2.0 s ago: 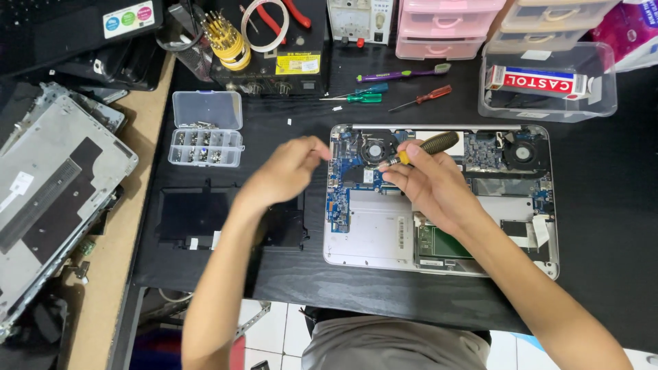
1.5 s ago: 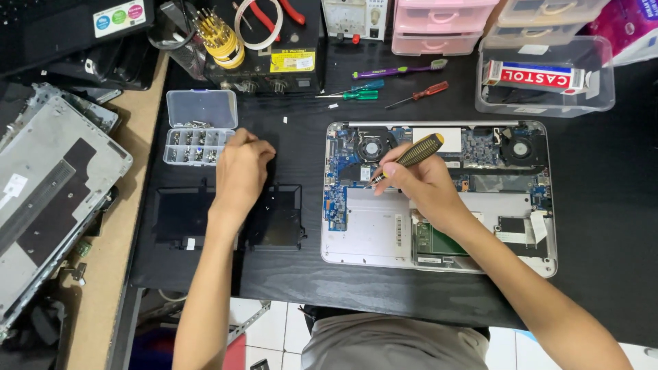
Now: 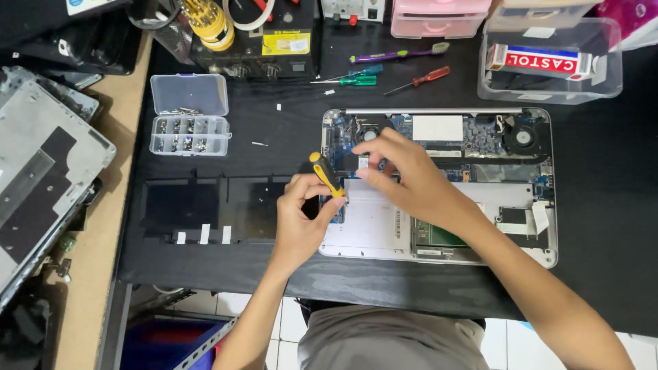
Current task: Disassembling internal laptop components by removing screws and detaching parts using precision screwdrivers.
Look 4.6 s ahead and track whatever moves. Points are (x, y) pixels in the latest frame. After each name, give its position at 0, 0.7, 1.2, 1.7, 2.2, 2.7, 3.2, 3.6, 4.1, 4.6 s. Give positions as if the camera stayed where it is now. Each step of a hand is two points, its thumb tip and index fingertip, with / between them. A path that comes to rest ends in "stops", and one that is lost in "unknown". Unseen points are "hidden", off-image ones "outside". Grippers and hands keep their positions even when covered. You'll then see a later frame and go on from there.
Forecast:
yellow and black screwdriver: (328, 178) (334, 183) (337, 190) (335, 196) (341, 194) (337, 206) (339, 202) (340, 199) stops
left hand: (342, 198)/(336, 191) (344, 196)/(338, 187) (349, 198)/(339, 193) (349, 201)/(348, 194) (360, 208)/(351, 195) (356, 207)/(342, 200) (360, 195)/(359, 188) (344, 196)/(354, 191) (348, 201)/(343, 199) (351, 197)/(333, 205)
right hand: (362, 173)/(354, 153) (333, 183)/(316, 164) (330, 193)/(316, 178) (327, 213)/(322, 186) (341, 194)/(325, 189) (333, 209)/(320, 201) (333, 200)/(326, 184) (339, 192)/(322, 188) (326, 207)/(321, 186) (336, 199)/(322, 192)

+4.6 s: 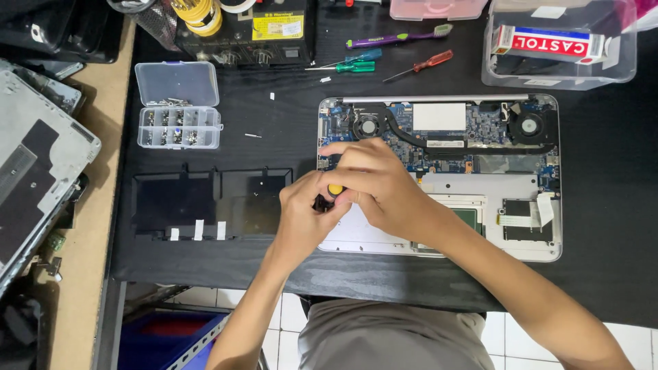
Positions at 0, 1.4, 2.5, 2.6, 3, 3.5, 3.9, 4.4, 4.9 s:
yellow and black screwdriver: (335, 190) (331, 203) hidden hidden (329, 205) (327, 211) (311, 194) (292, 173) (274, 154)
left hand: (349, 192)/(330, 201) (355, 203)/(347, 206) (352, 191)/(349, 198) (342, 194)/(346, 200) (341, 196)/(342, 186) (355, 200)/(343, 204) (356, 201)/(341, 207) (340, 199)/(335, 207) (289, 157)/(296, 169)
right hand: (333, 196)/(319, 189) (329, 205)/(314, 189) (350, 188)/(313, 196) (353, 190)/(314, 195) (338, 201)/(315, 184) (330, 206)/(316, 204) (333, 212)/(312, 197) (346, 199)/(309, 205) (562, 126)/(573, 121)

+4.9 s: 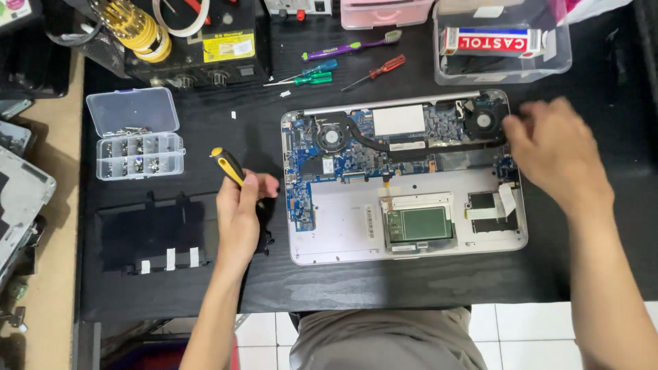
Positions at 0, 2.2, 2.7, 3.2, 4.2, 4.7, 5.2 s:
yellow and black screwdriver: (235, 174) (200, 159) (182, 170) (200, 159) (262, 155) (279, 151) (295, 146)
open silver laptop with exposed motherboard: (403, 178) (388, 143) (390, 141) (405, 149) (399, 170) (398, 174) (392, 182)
left hand: (251, 175)/(260, 186) (222, 171)/(235, 175) (213, 190)/(226, 199) (225, 172)/(238, 179) (275, 161)/(284, 145) (287, 162)/(290, 172) (294, 165)/(287, 167)

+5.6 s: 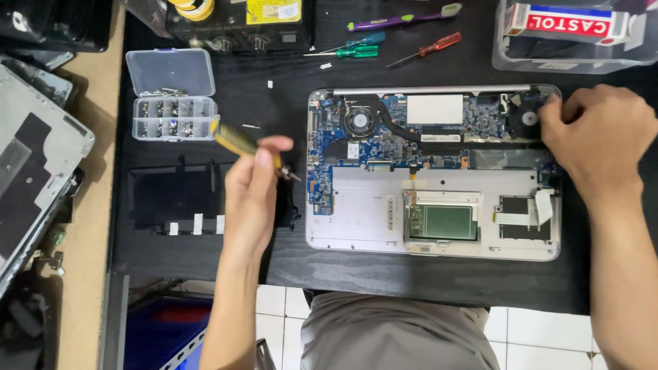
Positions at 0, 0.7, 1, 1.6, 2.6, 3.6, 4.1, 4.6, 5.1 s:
yellow and black screwdriver: (250, 148) (275, 199) (286, 208) (283, 205) hidden hidden hidden (325, 124) (347, 105)
small metal screwdriver bit: (296, 178) hidden hidden hidden hidden hidden hidden (281, 161) (259, 140)
left hand: (271, 155)/(291, 151) (298, 204)/(291, 196) (309, 207)/(299, 205) (298, 208)/(298, 194) (311, 194)/(300, 198) (299, 199)/(299, 200) (304, 196)/(301, 197) (286, 170)/(292, 173) (246, 143)/(237, 127)
right hand: (555, 97)/(570, 122) (561, 96)/(567, 121) (554, 105)/(545, 124) (274, 213)/(260, 194) (299, 188)/(270, 207) (279, 206)/(267, 212) (280, 205)/(270, 206) (335, 113)/(327, 101) (356, 94)/(341, 81)

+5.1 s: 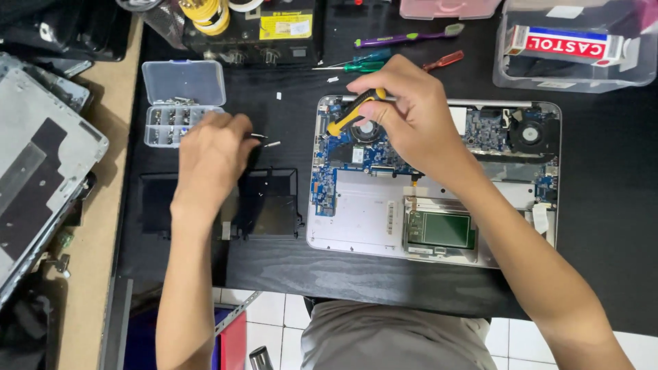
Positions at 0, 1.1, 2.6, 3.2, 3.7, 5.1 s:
yellow and black screwdriver: (354, 112) (342, 134) (275, 181) (279, 189) (282, 193) (288, 206)
small metal screwdriver bit: (258, 136) (289, 170) hidden hidden hidden hidden
left hand: (253, 148)/(245, 132) (284, 170)/(290, 163) (296, 193)/(294, 186) (297, 198)/(295, 192) (300, 201)/(297, 194) (310, 206)/(301, 203)
right hand: (362, 102)/(349, 90) (368, 118)/(344, 114) (317, 155)/(308, 128) (310, 160)/(296, 143) (308, 164)/(297, 154) (307, 183)/(278, 202)

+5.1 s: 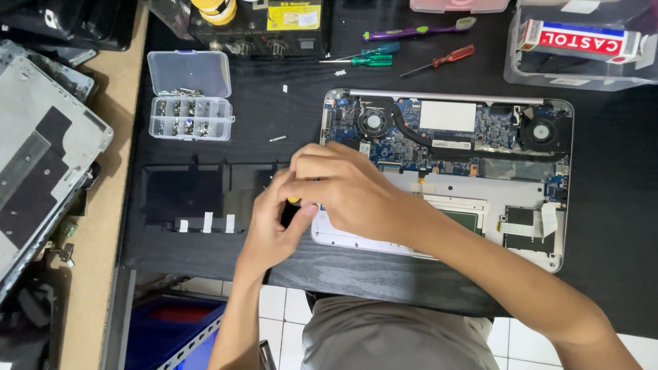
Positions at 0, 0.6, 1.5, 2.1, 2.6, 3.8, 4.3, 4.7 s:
left hand: (316, 202)/(308, 198) (313, 192)/(311, 185) (313, 204)/(313, 185) (313, 192)/(289, 194) (318, 198)/(297, 191) (322, 196)/(299, 198) (323, 193)/(294, 196) (320, 199)/(293, 199)
right hand: (315, 178)/(285, 197) (306, 198)/(272, 190) (297, 205)/(272, 198) (299, 180)/(275, 177) (305, 178)/(274, 190) (293, 205)/(292, 188) (320, 179)/(285, 176) (303, 197)/(287, 183)

